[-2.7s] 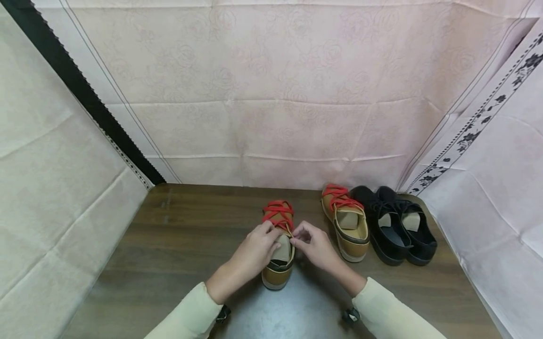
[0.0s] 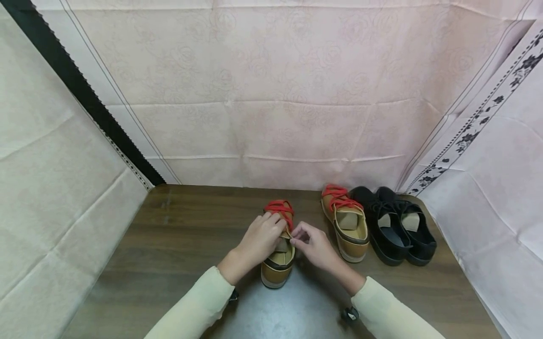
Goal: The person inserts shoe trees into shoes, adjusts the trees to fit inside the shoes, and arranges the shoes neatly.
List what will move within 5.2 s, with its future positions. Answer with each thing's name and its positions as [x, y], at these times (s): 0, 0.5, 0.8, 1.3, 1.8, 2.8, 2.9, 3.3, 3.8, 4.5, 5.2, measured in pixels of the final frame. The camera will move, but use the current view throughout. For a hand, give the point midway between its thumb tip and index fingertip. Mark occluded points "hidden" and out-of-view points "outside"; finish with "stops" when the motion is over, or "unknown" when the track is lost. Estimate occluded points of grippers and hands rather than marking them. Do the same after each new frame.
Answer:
tan shoe with red laces: [277, 243] [278, 243] [278, 242] [277, 242] [277, 242] [277, 242] [277, 242] [277, 242] [276, 242] [277, 242] [287, 235]
beige cardboard shoe tree: [282, 245] [281, 243] [282, 243] [278, 242] [278, 242] [278, 242] [278, 242] [278, 242] [278, 242] [278, 242] [287, 235]
left hand: [281, 232] [277, 230] [279, 233] [279, 232] [269, 229] [272, 251] [273, 255] [279, 264] [278, 270] [281, 266] [289, 259]
right hand: [289, 239] [289, 239] [288, 239] [290, 239] [283, 254] [286, 262] [289, 262] [302, 259] [317, 253] [330, 244] [341, 235]

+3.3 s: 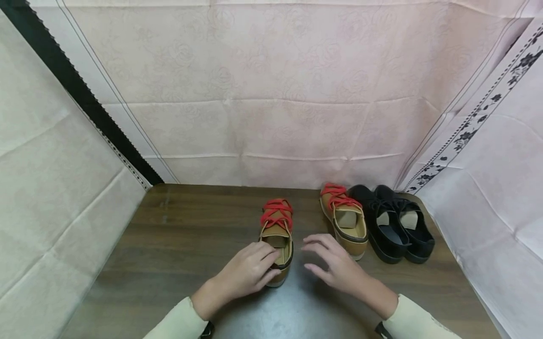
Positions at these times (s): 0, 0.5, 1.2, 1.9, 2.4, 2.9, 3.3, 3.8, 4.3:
tan shoe with red laces: [277, 241] [276, 241] [277, 241] [286, 234] [292, 229] [301, 224] [305, 221] [308, 219] [310, 219]
beige cardboard shoe tree: [277, 241] [277, 241] [277, 241] [286, 234] [292, 229] [300, 223] [305, 219] [308, 217] [310, 216]
left hand: [279, 263] [278, 269] [280, 265] [289, 258] [296, 252] [304, 246] [309, 242] [314, 238] [321, 239]
right hand: [301, 258] [316, 252] [329, 242] [340, 234] [347, 230] [350, 228] [350, 226] stops

